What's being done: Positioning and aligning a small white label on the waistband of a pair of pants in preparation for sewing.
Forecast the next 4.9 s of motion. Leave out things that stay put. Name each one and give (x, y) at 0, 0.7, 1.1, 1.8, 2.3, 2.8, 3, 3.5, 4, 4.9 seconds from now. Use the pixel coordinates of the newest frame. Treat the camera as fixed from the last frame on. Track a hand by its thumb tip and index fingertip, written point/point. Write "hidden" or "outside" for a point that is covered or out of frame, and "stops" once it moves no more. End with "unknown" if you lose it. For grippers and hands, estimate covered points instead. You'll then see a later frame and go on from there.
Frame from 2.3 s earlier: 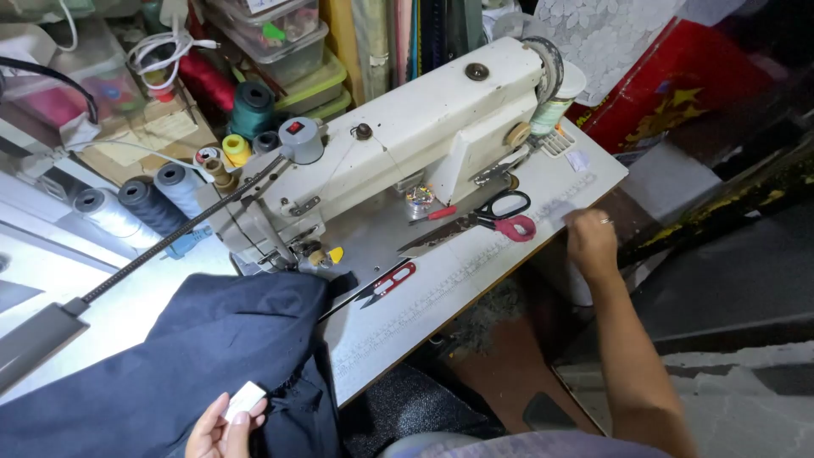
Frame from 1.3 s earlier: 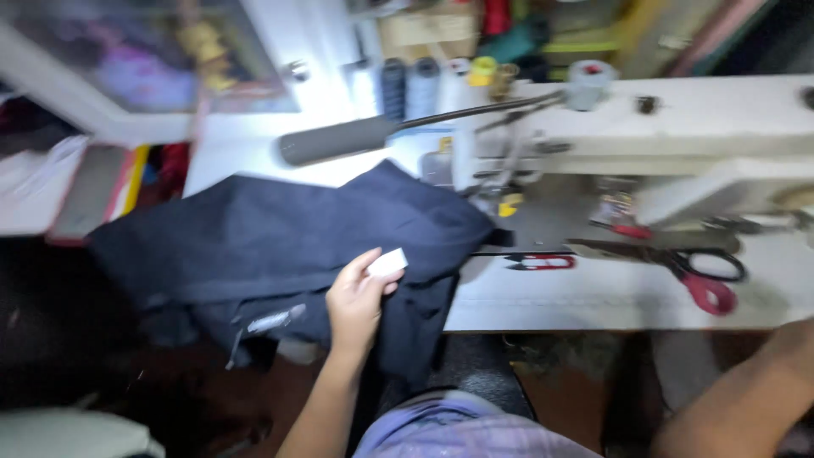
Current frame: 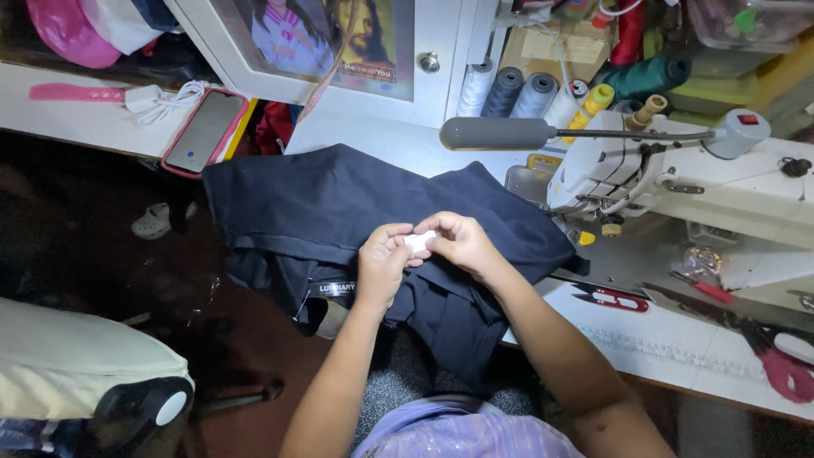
small white paper wrapper: (418, 242) (420, 249) (429, 240) (427, 248) (423, 243) (406, 238) (407, 243) (405, 248) (408, 252) (529, 264)
metal razor blade: hidden hidden hidden hidden hidden hidden hidden (406, 251) (410, 248) (566, 243)
left hand: (409, 247)/(412, 224) (411, 249)/(415, 235) (419, 254)/(422, 245) (429, 259)/(422, 259) (421, 258)/(414, 259) (400, 251)/(394, 244) (402, 252)/(394, 240) (390, 240)/(390, 235) (388, 241)/(391, 237) (409, 258)/(404, 235)
right hand: (429, 242)/(417, 227) (425, 231)/(422, 235) (434, 228)/(434, 217) (431, 234)/(433, 227) (434, 227)/(434, 219) (414, 253)/(419, 250) (420, 251)/(421, 243) (417, 249)/(412, 240) (426, 245)/(416, 244) (544, 260)/(549, 255)

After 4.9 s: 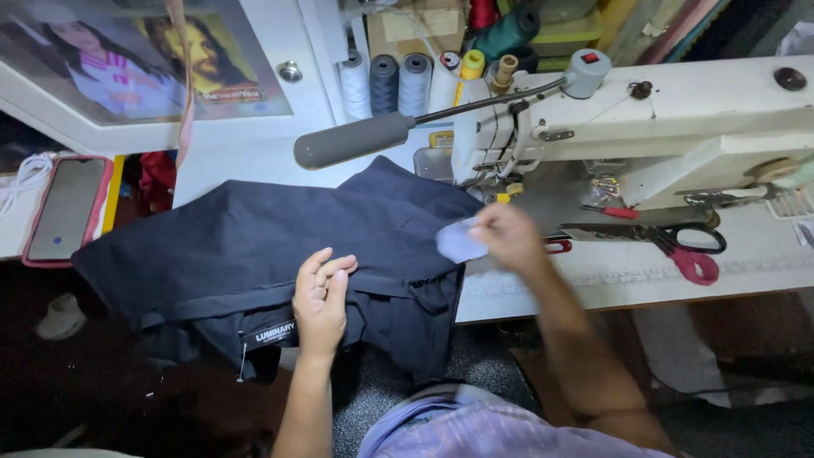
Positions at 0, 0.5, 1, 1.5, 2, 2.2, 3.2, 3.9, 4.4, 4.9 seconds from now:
small white paper wrapper: (460, 240) (530, 202) stops
metal razor blade: (490, 209) (562, 185) (522, 209) (477, 236) (426, 266) (413, 273) (419, 201) (407, 226) (409, 226) (418, 214)
dark navy pants: (299, 257) (299, 257) (312, 254) (316, 254) (316, 256) (315, 255) (301, 239) (287, 247) (280, 253) (295, 245)
gray gooseneck lamp: (352, 140) (352, 140) (352, 140) (352, 140) (352, 140) (352, 140) (352, 140) (352, 140) (384, 173) (394, 171)
left hand: (340, 272)/(328, 250) (431, 312)/(428, 283) (387, 299)/(371, 320) (371, 292)/(371, 281) (364, 275)/(373, 271) (365, 274)/(373, 278) (357, 242)/(359, 254) (358, 175)/(306, 109) (392, 199)/(362, 171) (395, 247)/(375, 243)
right hand: (474, 231)/(477, 225) (567, 191)/(573, 186) (450, 278)/(447, 274) (436, 239)/(434, 232) (427, 275)/(428, 276) (413, 278)/(416, 284) (421, 209)/(420, 219) (408, 228)/(406, 233) (411, 226)/(416, 234) (417, 219)/(417, 225)

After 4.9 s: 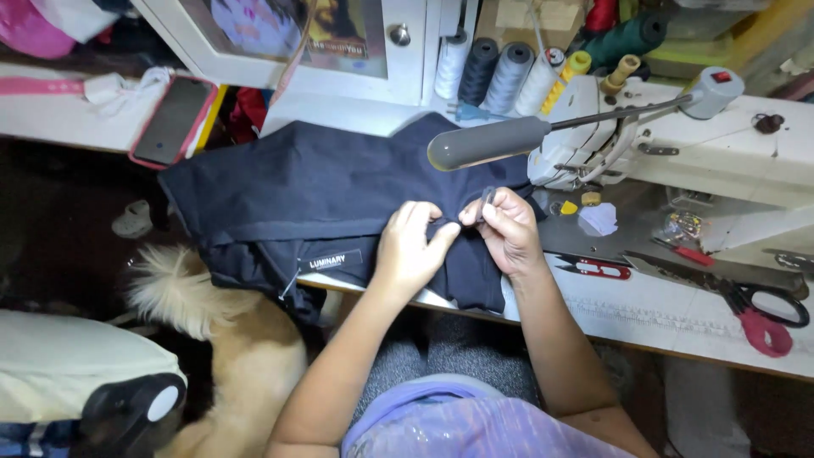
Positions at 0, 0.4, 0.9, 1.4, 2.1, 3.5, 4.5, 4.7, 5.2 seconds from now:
metal razor blade: (486, 201) (479, 218) (478, 210) (475, 231) (445, 232) (444, 230) (455, 231) (445, 232) (440, 228)
left hand: (458, 227)/(439, 218) (437, 229)/(438, 231) (428, 228)/(425, 221) (425, 226)/(419, 214) (427, 232)/(419, 220) (432, 237)/(416, 228) (431, 228)/(431, 234) stops
right hand: (484, 206)/(482, 212) (474, 220)/(481, 227) (475, 213)/(480, 209) (471, 241)/(475, 248) (444, 233)/(460, 250) (444, 232)/(459, 248) (452, 234)/(468, 251) (445, 234)/(461, 251) (441, 231)/(456, 248)

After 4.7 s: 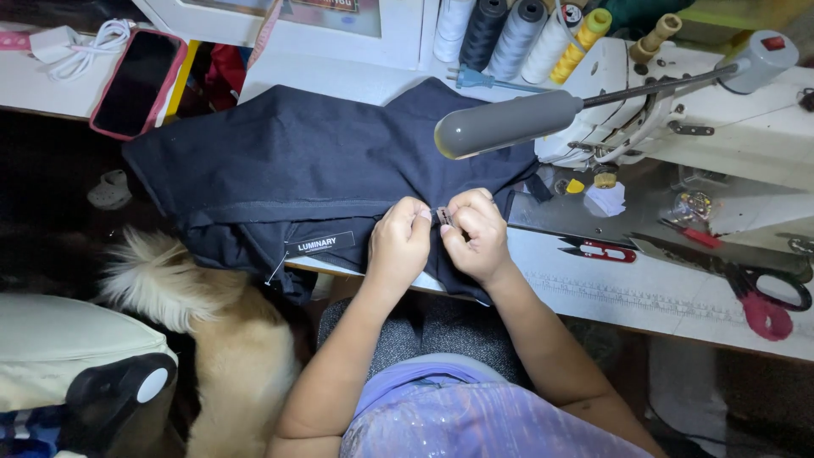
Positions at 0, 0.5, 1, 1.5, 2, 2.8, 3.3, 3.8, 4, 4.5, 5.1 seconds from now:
metal razor blade: (444, 218) (438, 212) (437, 211) (452, 210) (456, 199) (436, 218) (430, 215) (429, 215) (426, 213) (448, 213) (471, 188)
dark navy pants: (340, 182) (339, 182) (339, 182) (340, 184) (340, 183) (337, 184) (338, 183) (339, 183) (345, 183) (354, 195) (353, 195)
left hand: (424, 212)/(426, 218) (422, 214)/(427, 217) (416, 216)/(422, 217) (404, 216)/(410, 219) (419, 216)/(425, 214) (409, 220)/(420, 218) (408, 220)/(419, 219) (402, 222)/(411, 220) (402, 223)/(411, 220) (397, 224)/(406, 222) (375, 200)/(351, 175)
right hand: (443, 220)/(460, 237) (439, 216)/(455, 234) (438, 214)/(453, 233) (451, 216)/(464, 232) (455, 207)/(467, 220) (436, 223)/(447, 240) (429, 220)/(441, 239) (430, 219)/(442, 236) (428, 217)/(440, 234) (445, 220)/(452, 236) (471, 197)/(478, 208)

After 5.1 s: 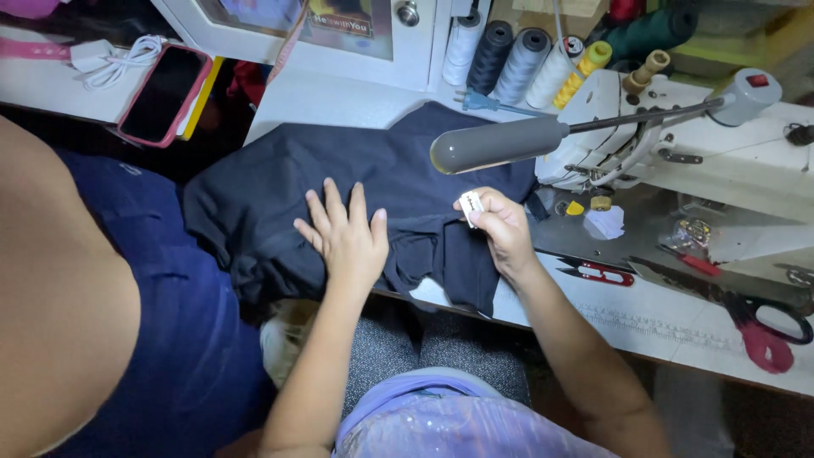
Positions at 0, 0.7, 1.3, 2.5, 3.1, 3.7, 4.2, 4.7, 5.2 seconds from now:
metal razor blade: (472, 206) (468, 178) (473, 211) (444, 210) (439, 210) (443, 213) (438, 216) stops
dark navy pants: (359, 207) (349, 177) (355, 184) (350, 177) stops
left hand: (379, 213)/(358, 188) (335, 193)/(296, 173) (391, 185)/(386, 174) (419, 215)/(427, 213) (418, 218)/(426, 218) (422, 213)/(425, 212) (420, 214)/(427, 215) stops
right hand: (471, 214)/(478, 226) (469, 185)/(476, 193) (470, 218)/(476, 230) (444, 214)/(456, 228) (440, 213)/(451, 230) (443, 216)/(457, 230) (439, 219)/(450, 235) stops

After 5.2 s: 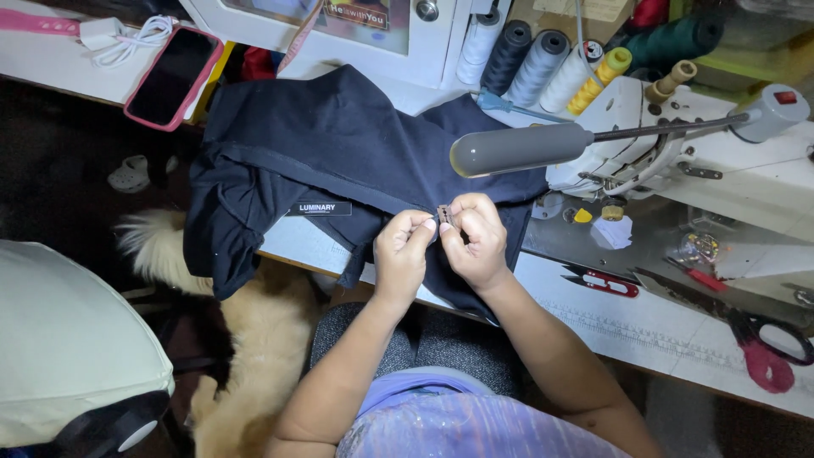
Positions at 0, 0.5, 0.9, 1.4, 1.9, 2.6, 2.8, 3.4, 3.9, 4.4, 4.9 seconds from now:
metal razor blade: (444, 215) (442, 213) (442, 216) (438, 214) (457, 217) (439, 218) (434, 221) (434, 219) (436, 220) (424, 214) (447, 220)
left hand: (427, 223)/(436, 224) (417, 224)/(425, 225) (408, 225)/(416, 225) (406, 228)/(413, 226) (423, 212)/(423, 210) (415, 226)/(423, 221) (415, 229)/(425, 229) (405, 231)/(417, 231) (395, 231)/(409, 234) (396, 234)/(409, 237) (391, 237)/(395, 233)
right hand: (448, 218)/(456, 239) (444, 219)/(454, 235) (443, 219)/(456, 236) (441, 217)/(452, 234) (453, 226)/(460, 236) (440, 222)/(450, 239) (436, 223)/(446, 240) (436, 223)/(448, 239) (438, 223)/(450, 237) (426, 218)/(438, 230) (445, 229)/(451, 238)

